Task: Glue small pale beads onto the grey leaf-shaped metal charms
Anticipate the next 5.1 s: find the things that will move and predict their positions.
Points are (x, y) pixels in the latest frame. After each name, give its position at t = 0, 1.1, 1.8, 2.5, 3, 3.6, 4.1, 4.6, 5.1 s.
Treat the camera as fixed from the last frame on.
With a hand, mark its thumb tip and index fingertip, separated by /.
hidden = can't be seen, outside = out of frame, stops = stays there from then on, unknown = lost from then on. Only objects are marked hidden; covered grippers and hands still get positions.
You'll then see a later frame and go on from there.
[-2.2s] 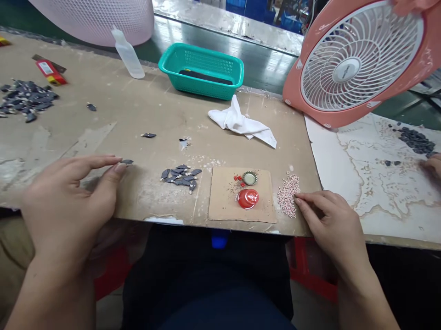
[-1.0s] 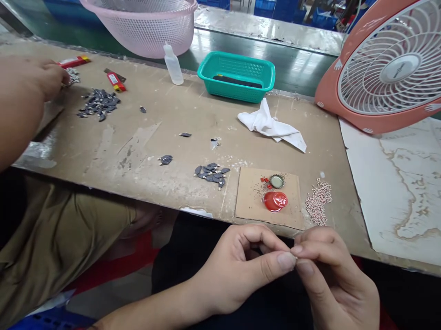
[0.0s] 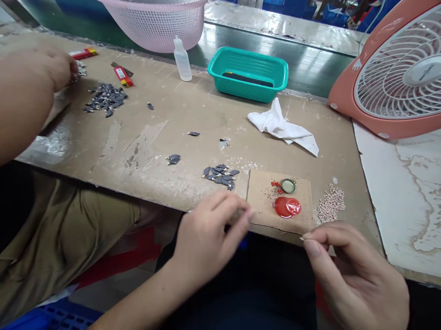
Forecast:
grey leaf-shaped charm: hidden hidden (264, 224) (274, 235) (274, 233) (292, 246) (293, 251) stops
small pale bead: (302, 238) (295, 213) (323, 223) (295, 211) (300, 215) (318, 242) (305, 252) (304, 255) (302, 256)
left hand: (248, 212)/(248, 217) (225, 175)/(220, 178) (260, 222)/(269, 218) (281, 239)/(276, 237) (277, 239)/(273, 233) (297, 254)/(298, 245) (306, 263)/(308, 254) (307, 265)/(309, 257) (309, 264)/(308, 261)
right hand: (307, 241)/(308, 248) (300, 211)/(305, 218) (323, 217)/(323, 230) (302, 212)/(303, 216) (304, 215)/(306, 225) (317, 233)/(315, 252) (309, 250)/(308, 261) (309, 254)/(307, 266) (306, 253)/(304, 265)

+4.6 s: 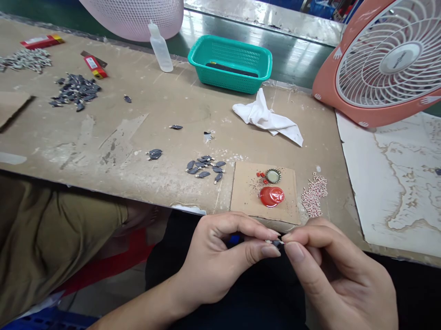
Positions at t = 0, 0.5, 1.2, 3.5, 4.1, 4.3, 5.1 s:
grey leaf-shaped charm: (277, 243) (275, 243) (273, 241) (142, 143) stops
small pale bead: hidden hidden hidden hidden hidden (303, 250) (284, 235)
left hand: (285, 252)/(284, 243) (286, 250)/(284, 247) (273, 244)/(279, 248) (222, 191)/(230, 184) (325, 260)/(317, 268) (309, 251)/(298, 265) (260, 225)/(259, 237)
right hand: (287, 240)/(285, 252) (284, 240)/(282, 252) (277, 240)/(271, 244) (358, 203)/(348, 206) (309, 252)/(307, 255) (302, 247)/(299, 248) (291, 234)/(291, 244)

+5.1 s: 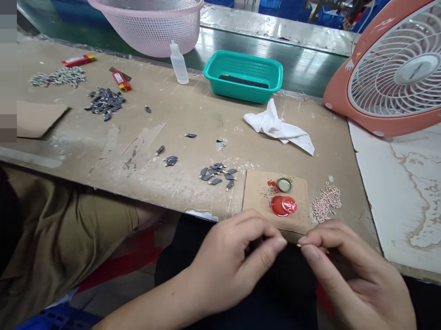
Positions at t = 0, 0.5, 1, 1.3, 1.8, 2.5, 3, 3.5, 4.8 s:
grey leaf-shaped charm: (216, 182) (217, 180) (206, 180) (211, 183) (233, 206) (271, 240) (274, 242) (271, 242) (278, 245)
small pale bead: (299, 245) (298, 208) (290, 210) (290, 210) (304, 215) (279, 243) (278, 242) (274, 241) (283, 246)
left hand: (275, 234)/(273, 246) (212, 184)/(213, 184) (204, 183)/(207, 180) (205, 187)/(211, 185) (229, 203)/(236, 204) (273, 241)/(272, 242) (276, 241)/(276, 244) (274, 243)/(277, 243) (278, 243)/(281, 249)
right hand: (307, 245)/(307, 255) (305, 212)/(303, 215) (297, 211)/(298, 213) (296, 212)/(297, 214) (305, 213)/(305, 220) (283, 243)/(281, 247) (285, 245)/(281, 247) (281, 246)/(277, 248) (289, 250)/(287, 252)

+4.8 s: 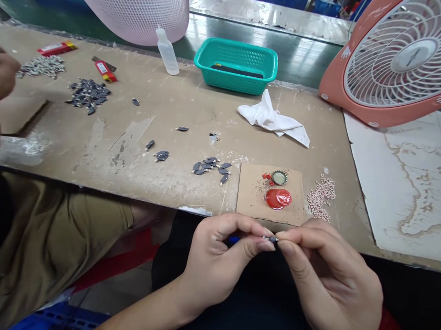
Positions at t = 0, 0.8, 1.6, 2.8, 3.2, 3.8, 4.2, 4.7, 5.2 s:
white tissue: (272, 118) (272, 118) (238, 130) (277, 111) stops
grey leaf-shaped charm: (271, 239) (234, 180) (197, 129) (127, 155) (139, 151) stops
left hand: (272, 237)/(274, 243) (232, 182)/(232, 185) (196, 132)/(199, 132) (126, 146)/(127, 145) (106, 149)/(99, 143) (185, 157)/(174, 151) (197, 164)/(191, 156) (197, 171)/(195, 166) (215, 182)/(215, 180)
right hand: (283, 243)/(280, 246) (271, 169)/(267, 162) (221, 110)/(213, 115) unknown

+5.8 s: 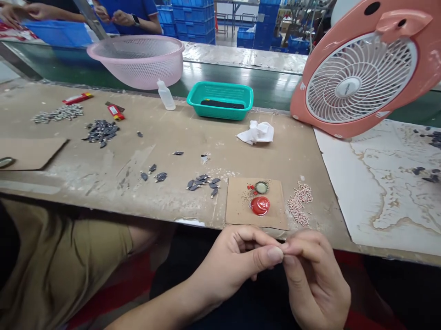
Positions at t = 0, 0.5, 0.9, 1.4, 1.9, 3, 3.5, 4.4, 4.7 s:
grey leaf-shaped charm: (214, 192) (214, 192) (214, 192) (218, 194) (214, 194) (234, 219) (237, 224) (237, 223) (249, 229)
small pale bead: hidden (268, 247) (258, 240) (270, 209) (267, 209) (276, 225) (267, 209) (279, 216) (276, 232)
left hand: (291, 252)/(284, 260) (272, 243)/(262, 258) (257, 240)/(254, 250) (212, 197)/(212, 197) (210, 199)/(212, 200) (240, 222)/(239, 220) (239, 223)/(244, 222) (243, 226)/(242, 219) (256, 236)/(255, 226)
right hand: (284, 256)/(278, 253) (268, 247)/(265, 248) (262, 241)/(259, 245) (276, 211)/(274, 212) (270, 210)/(271, 211) (276, 223)/(273, 228) (273, 210)/(272, 210) (280, 214)/(279, 214) (277, 228)/(275, 234)

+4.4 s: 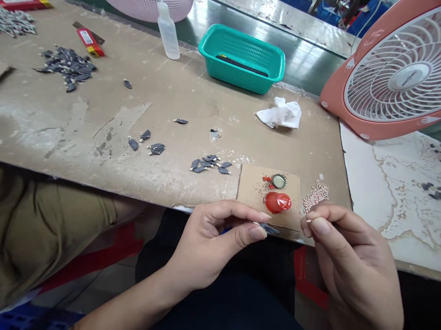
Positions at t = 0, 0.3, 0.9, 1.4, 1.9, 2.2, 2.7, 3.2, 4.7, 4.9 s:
grey leaf-shaped charm: (269, 229) (288, 241) (298, 249) (298, 252) (291, 257) (288, 256) (284, 253) (289, 257) (162, 134) (162, 134)
small pale bead: (309, 221) (310, 242) (296, 245) (295, 247) (290, 251) (291, 252) (293, 255) (295, 258) hidden hidden
left hand: (268, 230)/(275, 224) (284, 244)/(295, 237) (295, 254)/(306, 245) (296, 259)/(308, 252) (292, 260)/(310, 263) (292, 255)/(301, 262) (291, 254)/(288, 268) (295, 263)/(303, 276) unknown
right hand: (311, 219)/(307, 219) (312, 238)/(307, 244) (300, 244)/(301, 252) (300, 248)/(300, 255) (293, 250)/(291, 260) (289, 251)/(284, 255) (289, 255)/(289, 255) (296, 258)/(295, 260) (326, 214)/(322, 213) (338, 224)/(334, 225)

